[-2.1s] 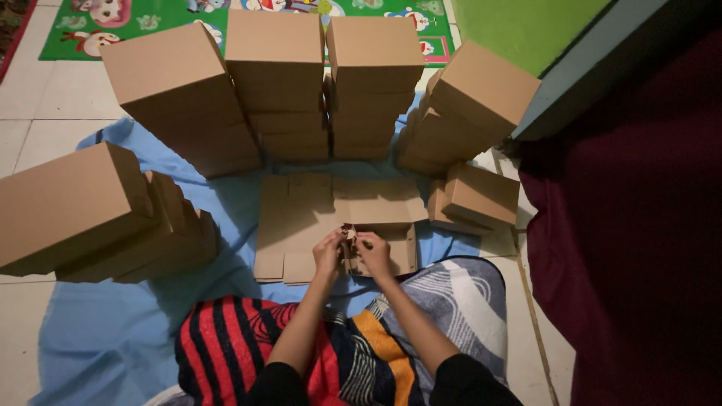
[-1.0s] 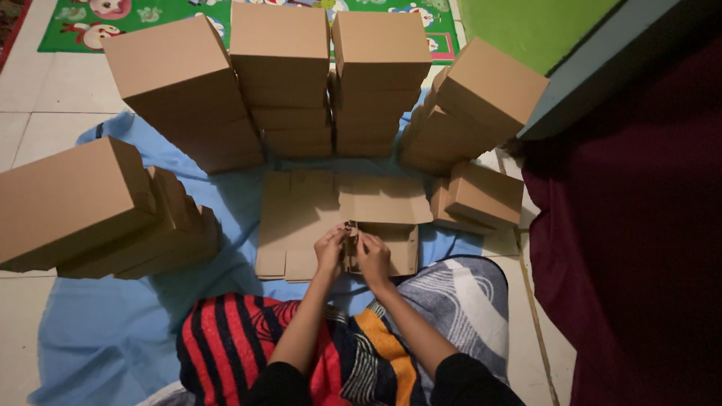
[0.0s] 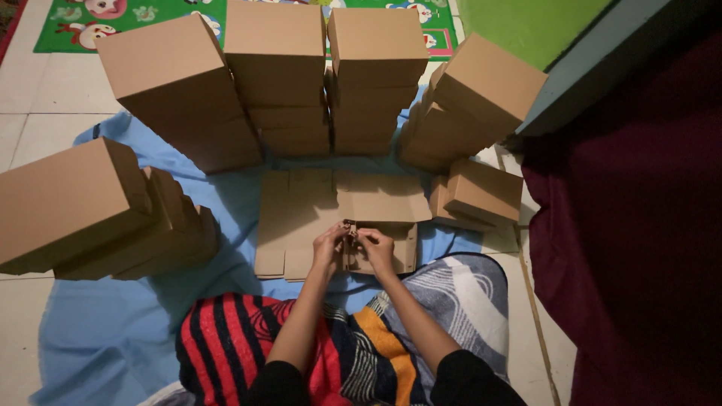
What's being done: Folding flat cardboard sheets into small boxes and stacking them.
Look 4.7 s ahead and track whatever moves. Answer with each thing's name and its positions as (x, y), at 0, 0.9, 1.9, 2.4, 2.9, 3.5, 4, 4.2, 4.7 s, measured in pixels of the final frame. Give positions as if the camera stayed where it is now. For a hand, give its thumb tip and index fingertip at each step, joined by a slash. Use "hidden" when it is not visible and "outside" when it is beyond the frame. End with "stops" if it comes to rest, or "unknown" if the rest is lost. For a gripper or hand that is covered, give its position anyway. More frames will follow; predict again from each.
small brown cardboard box: (382, 229) (378, 226) (356, 217) (340, 229) (338, 225) stops
left hand: (348, 229)/(342, 222) (350, 234)/(345, 229) (322, 226)/(321, 211) (378, 240)/(364, 231) (376, 243)/(365, 235) (363, 231)/(365, 225) (365, 238)/(371, 229) (364, 239)/(371, 230) (371, 236)/(373, 226)
right hand: (358, 236)/(358, 231) (375, 228)/(367, 230) (406, 198)/(402, 198) (381, 231)/(373, 224) (377, 233)/(374, 227) (378, 229)/(377, 225) (379, 230)/(378, 226) (378, 230)/(378, 225) (382, 232)/(383, 228)

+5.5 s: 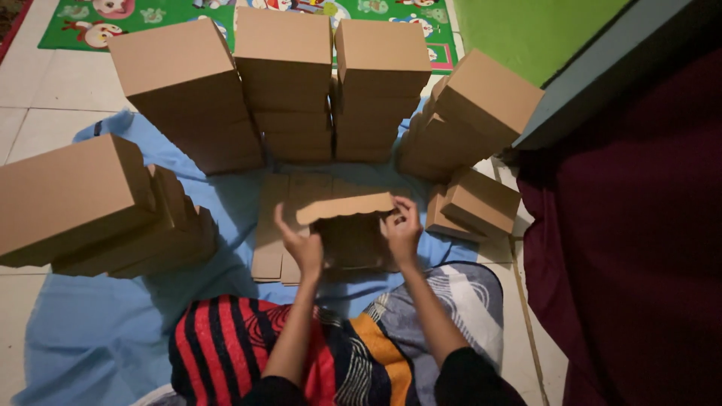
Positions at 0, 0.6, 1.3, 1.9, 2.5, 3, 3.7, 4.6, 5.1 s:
small brown cardboard box: (350, 231) (356, 220) (361, 222) (369, 230) (375, 231) (370, 232) (369, 229) (362, 230) (358, 236)
left hand: (317, 225)/(280, 205) (319, 228)/(317, 214) (325, 227)/(329, 221) (335, 233)/(337, 230) (342, 230)/(344, 229) (345, 241)/(346, 236) (346, 241)/(334, 223) (334, 233)/(322, 212) (321, 234)/(313, 207)
right hand: (392, 215)/(397, 201) (353, 218)/(359, 211) (348, 219)/(346, 217) (349, 235)/(345, 230) (352, 233)/(352, 228) (355, 239)/(355, 233) (361, 238)/(363, 219) (395, 233)/(398, 210) (395, 235)/(391, 211)

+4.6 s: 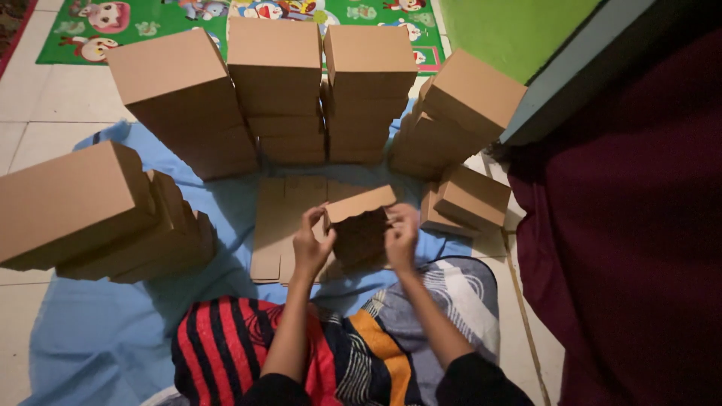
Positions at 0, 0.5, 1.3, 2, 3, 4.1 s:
small brown cardboard box: (360, 227) (357, 233) (356, 235) (356, 235) (354, 236) (457, 197)
left hand: (333, 230)/(321, 209) (320, 232)/(311, 205) (308, 233)/(306, 223) (336, 238)/(318, 226) (336, 241)/(324, 229) (291, 223)/(267, 209)
right hand: (392, 229)/(395, 207) (393, 231)/(388, 208) (394, 255)/(382, 225) (389, 236)/(394, 222) (380, 244)/(384, 234) (483, 231)/(490, 221)

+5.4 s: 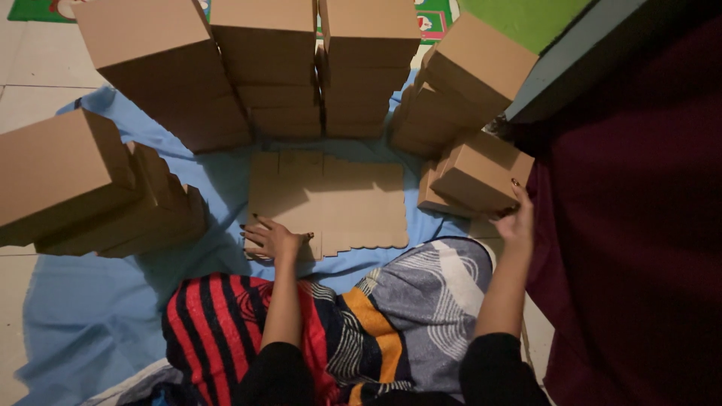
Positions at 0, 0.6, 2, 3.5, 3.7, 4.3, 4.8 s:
red, black and grey patterned blanket: (341, 319) (341, 319) (354, 330) (392, 358) (386, 357) (360, 364) (349, 348)
left hand: (307, 235)/(257, 217) (309, 239)/(258, 217) (351, 283)/(340, 265) (371, 298)/(371, 295) (362, 296)/(358, 293) (366, 284)/(366, 289) (332, 245)/(322, 235)
right hand: (513, 173)/(514, 189) (472, 212)/(469, 204) (495, 254)/(500, 251) outside (663, 283)/(664, 295) (492, 345)/(497, 342) outside

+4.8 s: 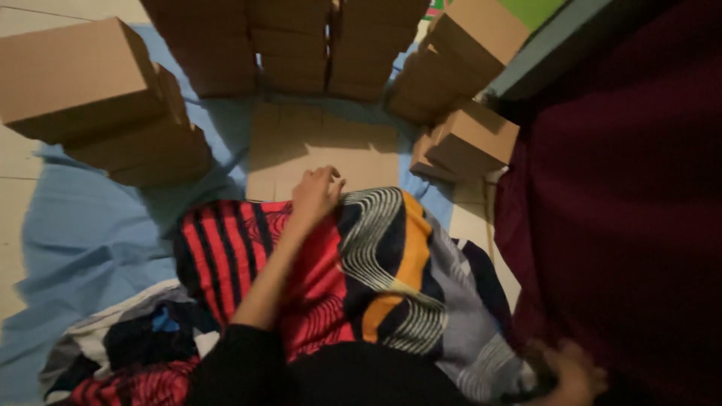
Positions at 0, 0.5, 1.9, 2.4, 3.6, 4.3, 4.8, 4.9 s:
flat cardboard box sheet: (323, 152) (323, 152) (328, 141) (325, 144) (328, 136) (335, 128) (310, 97) (310, 109)
left hand: (342, 184)/(333, 175) (317, 211)/(312, 206) (276, 177)/(255, 164) (277, 175)/(257, 161) (256, 165)/(246, 156) (282, 190)/(278, 161) (315, 183)/(320, 180) (328, 187)/(324, 184)
right hand: (534, 344)/(563, 347) (409, 224)/(401, 220) (388, 177)/(399, 156) (393, 174)/(398, 174) (394, 155)/(394, 155) (396, 147)/(395, 148) (370, 78)/(402, 54) (371, 117)/(402, 105)

